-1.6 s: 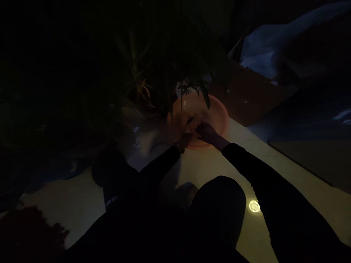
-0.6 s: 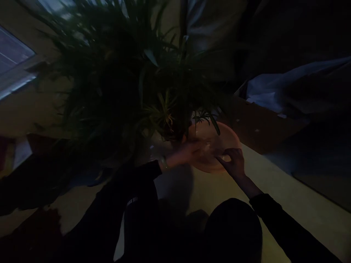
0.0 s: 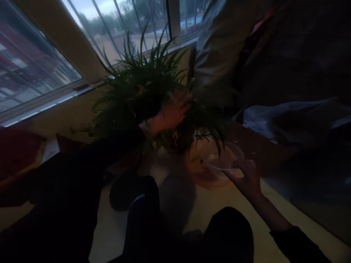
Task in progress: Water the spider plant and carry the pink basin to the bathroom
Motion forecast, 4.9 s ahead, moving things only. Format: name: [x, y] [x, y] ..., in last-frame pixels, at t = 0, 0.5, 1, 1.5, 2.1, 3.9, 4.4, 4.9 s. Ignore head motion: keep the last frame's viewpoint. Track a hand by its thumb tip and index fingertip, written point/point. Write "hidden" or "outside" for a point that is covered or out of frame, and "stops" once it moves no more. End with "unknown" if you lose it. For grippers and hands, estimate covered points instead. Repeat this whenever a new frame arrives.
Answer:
clear plastic container: [220, 162] [224, 145] [223, 131] [208, 74] [194, 61] hidden [179, 80] [185, 82]
left hand: [182, 118]/[190, 108] [161, 105]/[158, 101] [165, 118]/[163, 112] [158, 92]/[162, 96] [165, 116]/[165, 112] [172, 129]/[172, 121] [173, 131]/[174, 126] [170, 122]/[165, 116]
right hand: [223, 168]/[231, 168] [232, 154]/[240, 153] [229, 145]/[244, 146] [216, 93]/[234, 90] [197, 66]/[211, 58] unknown

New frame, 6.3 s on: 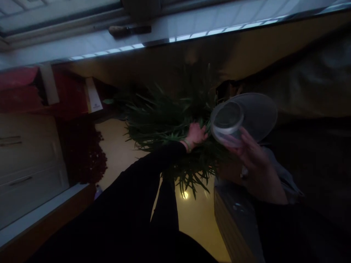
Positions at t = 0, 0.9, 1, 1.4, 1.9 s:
clear plastic container: [241, 120] [239, 115] [238, 114] [237, 112] [222, 118]

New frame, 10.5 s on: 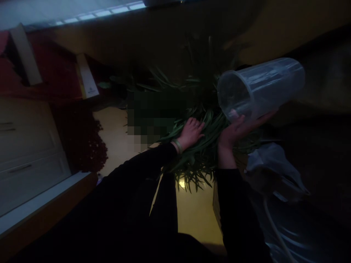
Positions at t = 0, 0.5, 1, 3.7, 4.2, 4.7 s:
clear plastic container: [261, 90] [260, 94] [269, 107] [204, 153] [175, 158] [153, 152]
pink plastic basin: hidden hidden hidden [194, 155] [173, 167] [150, 160]
left hand: [203, 135]/[203, 122] [202, 135]/[203, 122] [202, 134]/[202, 122] [178, 163]/[176, 159] [159, 185]/[158, 180] [140, 184]/[140, 180]
right hand: [246, 116]/[275, 107] [247, 122]/[275, 111] [253, 125]/[271, 118] [205, 159]/[211, 151] [181, 159]/[176, 153] [158, 148]/[154, 141]

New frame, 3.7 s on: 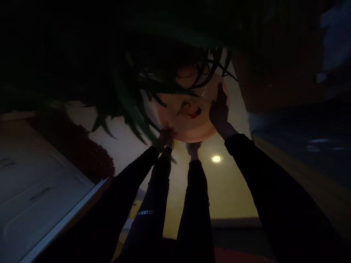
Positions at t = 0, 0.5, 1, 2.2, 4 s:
clear plastic container: [206, 95] [160, 124] [117, 126] outside outside
pink plastic basin: [192, 107] [162, 138] [117, 141] outside outside
left hand: [174, 131]/[171, 127] [153, 169]/[153, 164] [120, 178]/[122, 173] [29, 186]/[43, 179] outside
right hand: [212, 103]/[218, 85] [168, 121]/[160, 116] [114, 117]/[109, 110] outside unknown

